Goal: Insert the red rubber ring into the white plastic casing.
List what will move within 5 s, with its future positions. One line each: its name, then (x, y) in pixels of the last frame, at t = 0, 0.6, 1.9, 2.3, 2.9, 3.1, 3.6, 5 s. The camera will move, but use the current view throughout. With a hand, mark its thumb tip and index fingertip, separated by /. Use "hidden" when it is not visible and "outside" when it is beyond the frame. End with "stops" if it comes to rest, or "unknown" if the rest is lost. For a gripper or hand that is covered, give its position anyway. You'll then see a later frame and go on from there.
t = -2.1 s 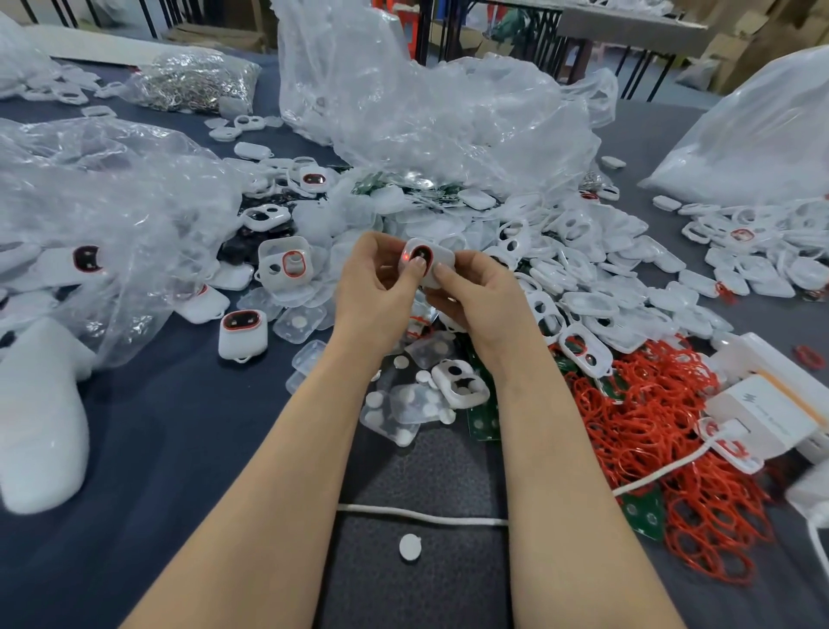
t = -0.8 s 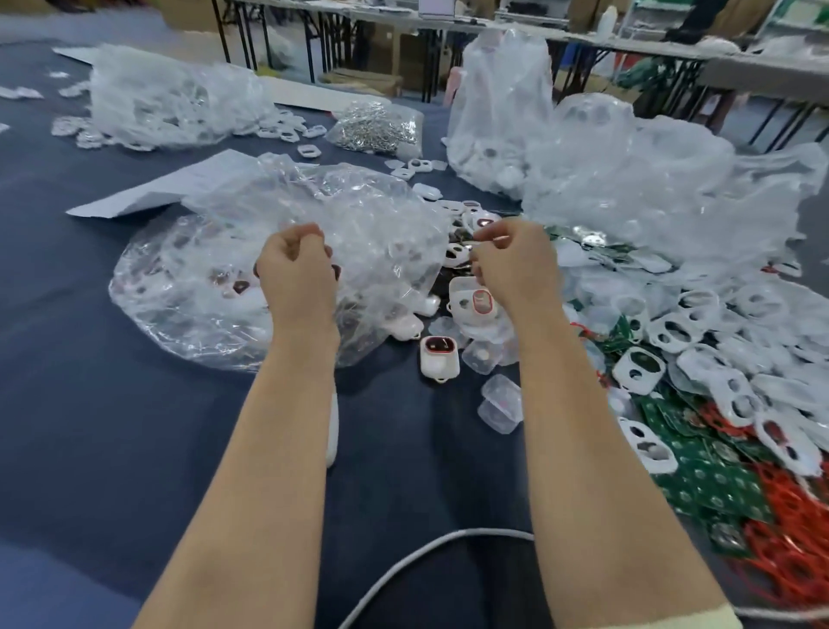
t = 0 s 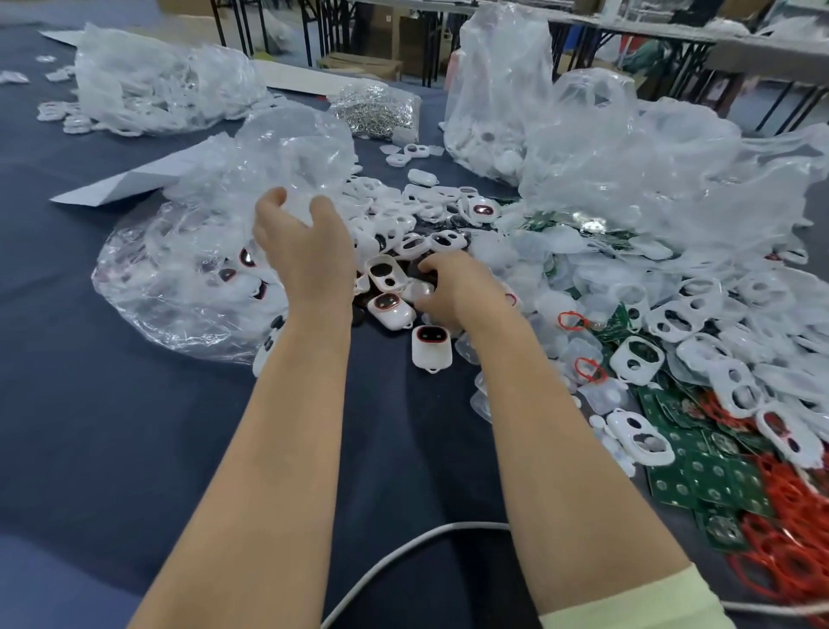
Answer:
clear plastic bag of assembled casings: (227, 240) (364, 244) stops
white plastic casing shell: hidden hidden (613, 308) (629, 308) (633, 303) (635, 303) (633, 306) (641, 307)
red rubber ring: hidden hidden (662, 304) (647, 308) (640, 313) stops
left hand: (317, 200)/(286, 184) (396, 197)/(394, 179) (600, 293)/(599, 300) (617, 302)/(616, 306) (615, 305)/(621, 304) (628, 304)/(626, 303) (627, 312)/(625, 306) (631, 313)/(633, 309)
right hand: (415, 289)/(418, 273) (436, 228)/(431, 236) (673, 306)/(673, 298) (657, 307)/(653, 308) (658, 308)/(659, 311) (661, 308)/(658, 311) (651, 307)/(647, 312) (659, 309)/(655, 318)

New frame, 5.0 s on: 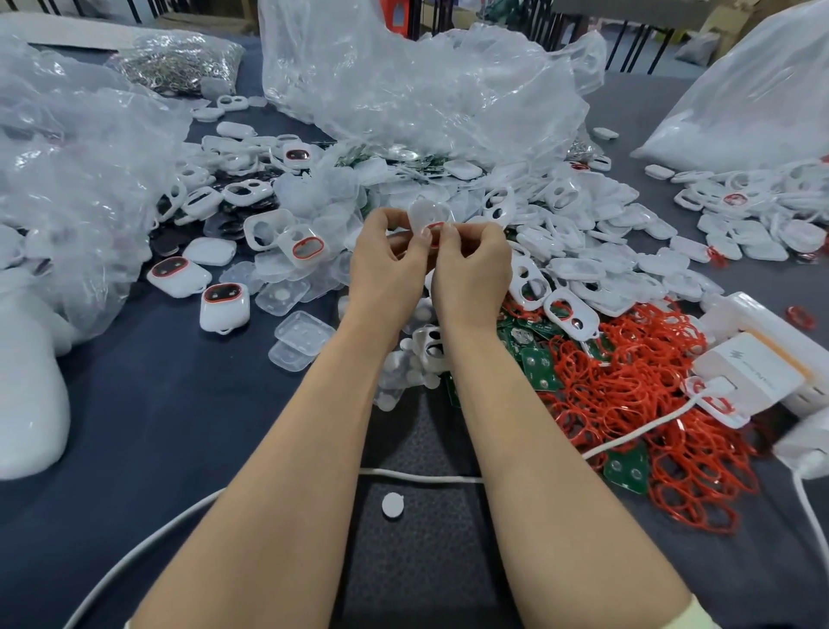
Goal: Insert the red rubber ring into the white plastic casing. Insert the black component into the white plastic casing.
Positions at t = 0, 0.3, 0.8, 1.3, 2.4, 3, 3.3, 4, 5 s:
white plastic casing shell: (431, 222) (425, 221) (428, 223) (425, 225) (349, 196) (94, 172) (59, 175) (398, 218) (418, 214)
left hand: (424, 230)/(418, 224) (410, 228)/(407, 218) (423, 241)/(418, 222) (410, 233)/(411, 228) (349, 180)/(357, 185) (15, 156)/(86, 152) outside/(46, 145) (415, 222)/(410, 219) (409, 227)/(411, 217)
right hand: (451, 222)/(449, 231) (436, 224)/(429, 225) (442, 231)/(421, 234) (437, 225)/(421, 237) (347, 199)/(349, 202) (176, 223)/(174, 236) (162, 218)/(175, 227) (459, 221)/(452, 206) (453, 224)/(458, 221)

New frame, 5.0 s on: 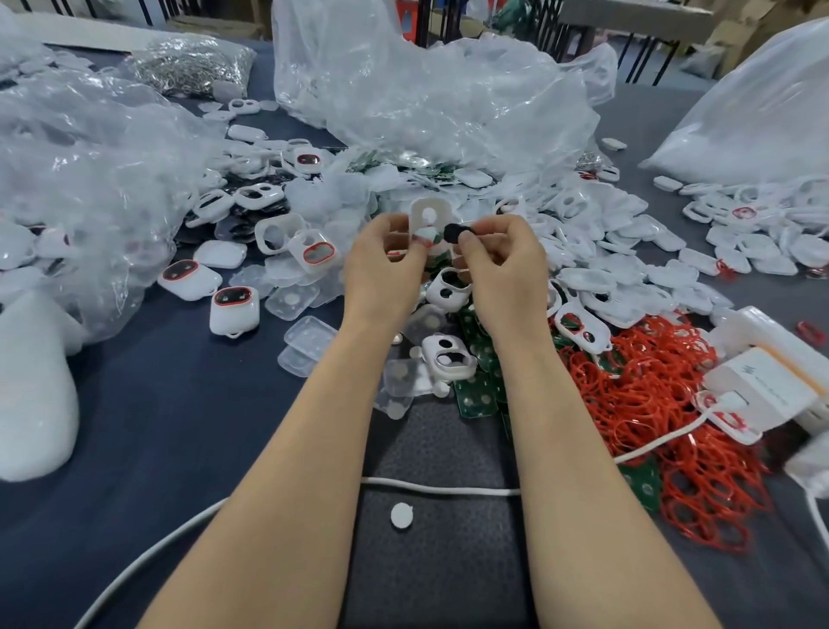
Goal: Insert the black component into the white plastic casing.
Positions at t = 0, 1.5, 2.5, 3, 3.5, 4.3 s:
white plastic casing shell: (430, 222) (450, 246) (435, 232) (423, 226) (440, 225) (434, 238)
black oval faceplate: (456, 233) (449, 237) (433, 235) (425, 234) (442, 231) (437, 232)
left hand: (420, 234)/(423, 224) (447, 249)/(450, 230) (413, 244)/(417, 221) (412, 228)/(398, 226) (425, 226)/(420, 218) (427, 218)/(426, 231)
right hand: (464, 232)/(470, 229) (461, 231)/(466, 230) (462, 237)/(452, 226) (448, 239)/(444, 224) (456, 231)/(454, 215) (444, 229)/(430, 231)

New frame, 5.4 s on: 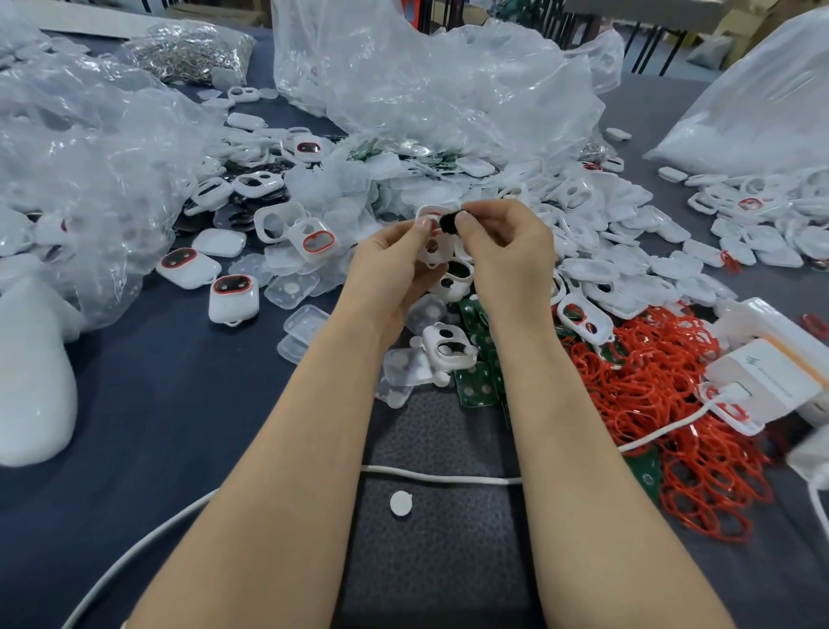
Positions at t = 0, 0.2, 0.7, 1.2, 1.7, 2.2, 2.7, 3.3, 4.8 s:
white plastic casing shell: (434, 235) (446, 235) (444, 234) (430, 241) (434, 236) (444, 238) (440, 237) (460, 229) (449, 230)
red rubber ring: (434, 220) (433, 222) (432, 226) (431, 230) hidden hidden hidden (462, 213) (451, 212)
black oval faceplate: (449, 223) (445, 224) (441, 225) (472, 204) (439, 231) (447, 226) hidden hidden (473, 243)
left hand: (428, 223)/(440, 227) (436, 228)/(451, 226) (440, 233)/(443, 225) (418, 233)/(423, 219) (431, 240)/(436, 221) (449, 223)/(444, 221) (443, 227)/(442, 227) (455, 239)/(469, 213) (434, 211)/(441, 212)
right hand: (462, 214)/(461, 207) (456, 220)/(455, 219) (456, 220)/(460, 219) (484, 207)/(482, 196) (453, 230)/(447, 224) (454, 225)/(454, 223) (449, 234)/(448, 228) (473, 223)/(454, 231) (474, 218)/(458, 218)

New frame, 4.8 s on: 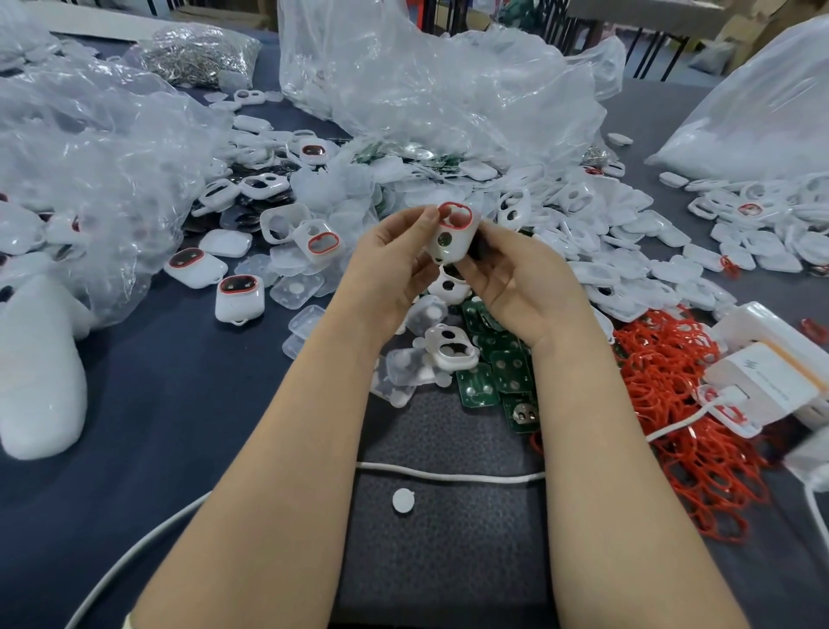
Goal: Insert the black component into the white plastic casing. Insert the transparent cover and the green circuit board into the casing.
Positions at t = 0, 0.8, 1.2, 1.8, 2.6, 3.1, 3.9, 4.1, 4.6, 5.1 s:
white plastic casing shell: (452, 232) (467, 248) (445, 234) (453, 239) (453, 237) (447, 237) (419, 226) (384, 221) (353, 210) (383, 215)
red rubber ring: (455, 215) (467, 232) (445, 218) (456, 225) (451, 220) (447, 220) hidden hidden hidden hidden
black oval faceplate: (475, 245) (495, 223) (476, 223) (456, 225) (451, 220) (447, 220) (417, 218) (380, 212) (346, 200) (377, 206)
left hand: (437, 213)/(445, 215) (456, 235)/(486, 238) (434, 221)/(446, 224) (436, 224)/(444, 231) (438, 222)/(447, 217) (434, 221)/(433, 214) (422, 233)/(439, 222) (381, 220)/(389, 210) (354, 209)/(355, 195) (377, 214)/(375, 208)
right hand: (477, 221)/(461, 221) (495, 235)/(498, 176) (480, 218)/(481, 215) (481, 221)/(467, 219) (466, 220)/(462, 212) (462, 220)/(455, 214) (455, 237)/(448, 202) (465, 229)/(461, 201) (410, 288)/(422, 282) (401, 286)/(414, 274)

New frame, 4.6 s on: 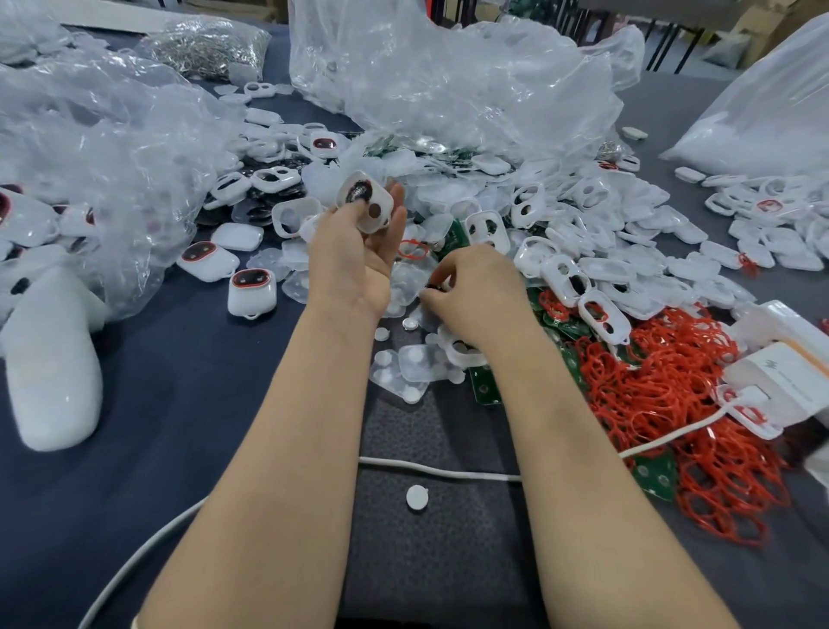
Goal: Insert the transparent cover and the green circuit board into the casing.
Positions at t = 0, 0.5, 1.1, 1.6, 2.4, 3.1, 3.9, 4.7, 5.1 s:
white plastic casing shell: (365, 204) (395, 209) (421, 217) (436, 226) (435, 221) (432, 223) (437, 217) (457, 217) (451, 224)
black oval faceplate: (359, 193) (390, 200) (416, 208) (432, 217) (433, 213) (428, 215) (436, 211) (452, 212) (446, 219)
small round white button: hidden hidden (468, 214) (472, 217) (448, 229) (463, 223) (446, 230) hidden hidden
left hand: (367, 203)/(368, 189) (390, 208)/(388, 202) (413, 216)/(418, 205) (429, 219)/(428, 210) (432, 224)/(431, 215) (426, 225)/(424, 216) (432, 226)/(437, 210) (455, 232)/(456, 211) (449, 235)/(453, 212)
right hand: (422, 283)/(434, 277) (413, 281)/(426, 269) (468, 217)/(469, 213) (473, 228)/(472, 210) (451, 226)/(454, 225) (467, 222)/(472, 207) (453, 221)/(452, 226) (460, 229)/(468, 227) (459, 230)/(461, 233)

